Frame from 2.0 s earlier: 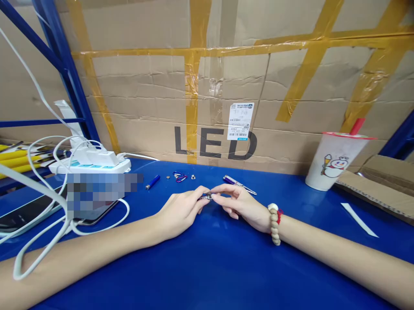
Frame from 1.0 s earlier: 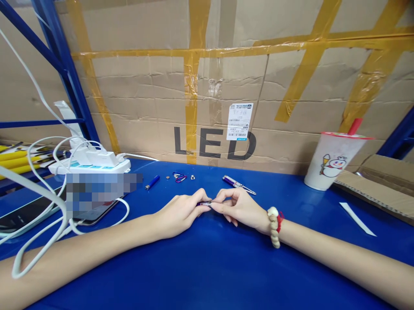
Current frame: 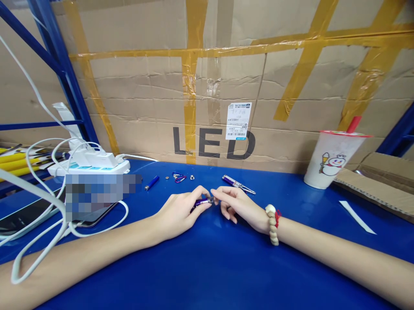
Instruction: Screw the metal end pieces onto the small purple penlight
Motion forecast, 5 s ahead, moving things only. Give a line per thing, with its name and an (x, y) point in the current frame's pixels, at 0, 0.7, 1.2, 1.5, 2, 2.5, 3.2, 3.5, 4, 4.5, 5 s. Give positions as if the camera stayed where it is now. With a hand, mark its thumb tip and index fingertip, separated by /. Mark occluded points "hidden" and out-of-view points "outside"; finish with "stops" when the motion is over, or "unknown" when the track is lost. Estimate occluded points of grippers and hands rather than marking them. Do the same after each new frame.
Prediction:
right hand: (209, 190)/(216, 203) (210, 201)/(210, 202) (209, 203)/(213, 205) (209, 205)/(215, 207) (209, 206)/(219, 208) (209, 202)/(215, 207) (210, 197)/(213, 204) (211, 194)/(209, 192) (210, 199)/(210, 198) (210, 205)/(215, 203) (208, 208)/(215, 208)

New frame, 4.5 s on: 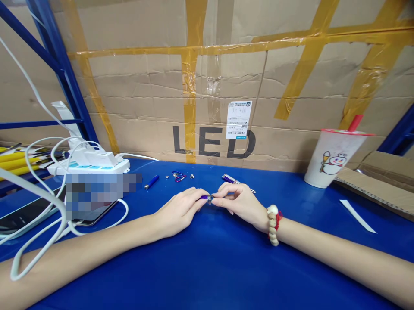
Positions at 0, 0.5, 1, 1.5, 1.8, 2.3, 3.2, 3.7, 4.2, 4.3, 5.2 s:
left hand: (207, 199)/(211, 202) (208, 203)/(211, 205) (207, 204)/(213, 203) (207, 202)/(211, 200) (206, 198)/(210, 194) (204, 194)/(208, 194) (207, 204)/(209, 204) (207, 206)/(210, 205) (207, 207)/(207, 207) (207, 207)/(205, 209) (210, 204)/(210, 202)
right hand: (210, 204)/(215, 202) (208, 207)/(215, 207) (207, 205)/(216, 207) (208, 198)/(216, 206) (209, 194)/(214, 203) (212, 194)/(210, 189) (207, 208)/(212, 204) (207, 207)/(214, 208) (208, 205)/(216, 212) (206, 205)/(214, 216) (210, 194)/(214, 203)

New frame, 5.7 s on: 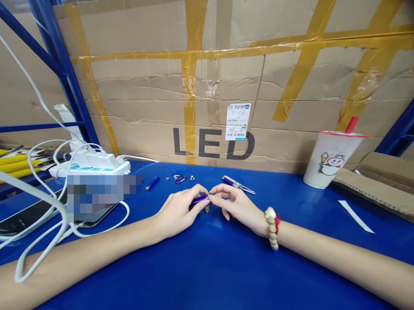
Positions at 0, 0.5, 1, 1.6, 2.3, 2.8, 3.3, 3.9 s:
small purple penlight barrel: (200, 199) (194, 192) (196, 198) (196, 203) (199, 205) (203, 204) (202, 200) (203, 195)
small silver metal end piece: (207, 208) (207, 208) (205, 207) (209, 202) (212, 197) (212, 200) (210, 199) (211, 193)
left hand: (208, 199)/(207, 197) (204, 190)/(204, 193) (209, 198)/(207, 198) (208, 199)/(206, 199) (211, 204)/(208, 200) (212, 207)/(210, 203) (209, 201)/(210, 200) (206, 197)/(209, 197)
right hand: (208, 196)/(208, 196) (208, 207)/(206, 197) (206, 210)/(204, 206) (206, 212)/(205, 210) (212, 191)/(209, 192) (212, 196)/(213, 197) (210, 199)/(211, 199) (212, 192)/(211, 191)

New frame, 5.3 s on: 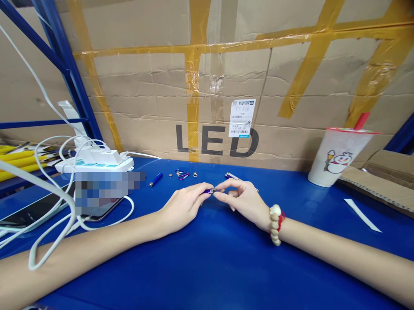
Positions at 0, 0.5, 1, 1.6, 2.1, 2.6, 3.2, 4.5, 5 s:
small silver metal end piece: (213, 190) (214, 191) (214, 196) (214, 199) (214, 198) (213, 196) stops
left hand: (209, 193)/(213, 191) (208, 192)/(213, 194) (210, 198)/(211, 201) (211, 202)/(211, 201) (209, 201)/(207, 202) (210, 199)/(209, 197) (212, 200)/(214, 193) stops
right hand: (213, 194)/(214, 193) (215, 194)/(212, 186) (215, 199)/(216, 198) (212, 205)/(216, 200) (212, 203)/(214, 201) (212, 194)/(215, 198) (212, 197)/(215, 200) (212, 197)/(217, 203) (212, 195)/(217, 195)

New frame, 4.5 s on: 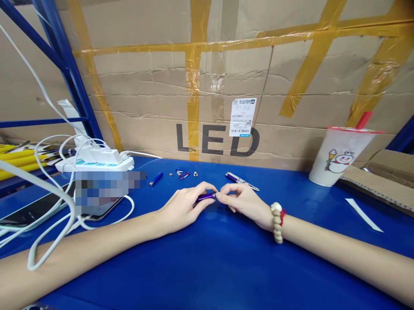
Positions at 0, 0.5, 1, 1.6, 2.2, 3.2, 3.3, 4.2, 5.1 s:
left hand: (212, 199)/(215, 193) (212, 198)/(214, 192) (210, 194)/(213, 191) (211, 200)/(213, 199) (212, 202)/(212, 202) (213, 203)/(214, 200) (213, 201)/(215, 197) (211, 194)/(212, 192) (211, 195)/(213, 193)
right hand: (212, 197)/(217, 202) (213, 195)/(218, 194) (214, 195)/(214, 189) (212, 203)/(218, 201) (211, 204)/(218, 202) (210, 201)/(224, 205) (211, 201)/(224, 204) (214, 193)/(215, 192) (214, 195)/(215, 196)

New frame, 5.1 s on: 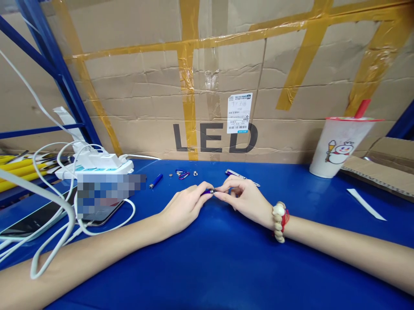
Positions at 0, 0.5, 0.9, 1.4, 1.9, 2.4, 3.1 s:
small purple penlight barrel: (207, 191) (206, 194) (207, 194) (207, 199) (208, 200) (207, 195) (206, 196)
small silver metal end piece: (213, 190) (213, 191) (214, 191) (216, 198) (216, 199) (215, 194) (214, 192)
left hand: (211, 194)/(213, 192) (213, 196)/(213, 193) (210, 195)/(209, 198) (211, 200)/(209, 203) (213, 201)/(216, 199) (213, 198)/(217, 192) (212, 198)/(217, 193)
right hand: (214, 194)/(215, 195) (213, 194)/(217, 194) (213, 195)/(218, 194) (214, 202)/(223, 204) (213, 204)/(227, 204) (213, 195)/(223, 203) (214, 190)/(220, 201)

